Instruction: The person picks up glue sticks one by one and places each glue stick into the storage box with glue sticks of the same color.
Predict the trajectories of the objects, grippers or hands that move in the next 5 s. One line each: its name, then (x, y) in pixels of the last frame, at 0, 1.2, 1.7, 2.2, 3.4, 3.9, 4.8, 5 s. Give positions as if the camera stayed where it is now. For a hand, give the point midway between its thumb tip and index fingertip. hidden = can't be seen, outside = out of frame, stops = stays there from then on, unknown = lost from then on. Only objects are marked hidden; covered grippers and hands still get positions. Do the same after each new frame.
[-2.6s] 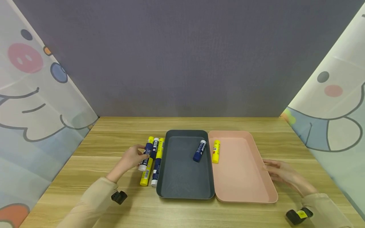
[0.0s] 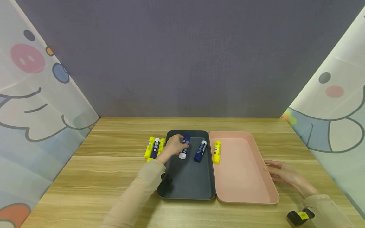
left hand: (185, 144) (189, 148) (190, 149) (191, 151) (184, 144) (178, 142) (161, 141) (157, 141)

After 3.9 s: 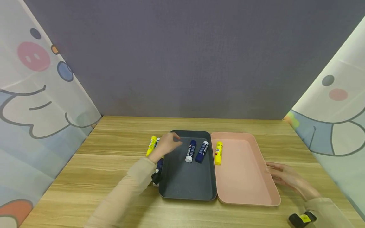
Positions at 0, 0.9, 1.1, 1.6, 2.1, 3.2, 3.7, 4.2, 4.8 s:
left hand: (180, 142) (163, 141) (159, 141) (153, 143) (149, 144) (148, 148) (147, 148) (147, 148) (146, 145)

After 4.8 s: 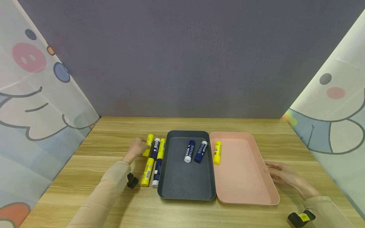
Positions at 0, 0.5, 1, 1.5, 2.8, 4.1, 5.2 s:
yellow glue stick: (148, 145) (149, 143) (154, 140) (163, 137) (185, 136) (209, 142) (227, 151)
left hand: (145, 146) (146, 143) (151, 140) (160, 137) (185, 136) (211, 142) (229, 155)

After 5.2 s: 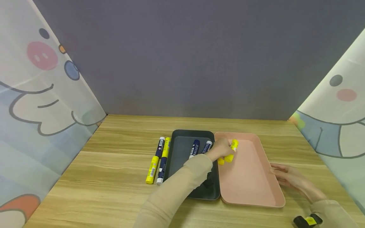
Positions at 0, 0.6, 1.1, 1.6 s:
yellow glue stick: (232, 151) (237, 154) (238, 157) hidden
left hand: (234, 155) (240, 156) (241, 158) unknown

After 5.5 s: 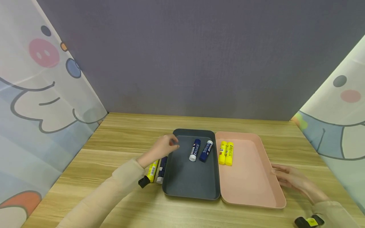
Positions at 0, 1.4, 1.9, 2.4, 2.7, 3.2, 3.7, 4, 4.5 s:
yellow glue stick: (153, 170) (153, 170) (153, 168) (152, 168) (152, 167) (150, 164) (155, 158) (162, 156) (177, 154)
left hand: (178, 146) (151, 164) (151, 167) (150, 167) (150, 166) (149, 162) (154, 156) (161, 152) (178, 151)

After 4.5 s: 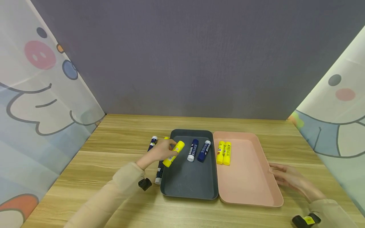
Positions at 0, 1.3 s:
yellow glue stick: (174, 154) (212, 157)
left hand: (176, 151) (217, 156)

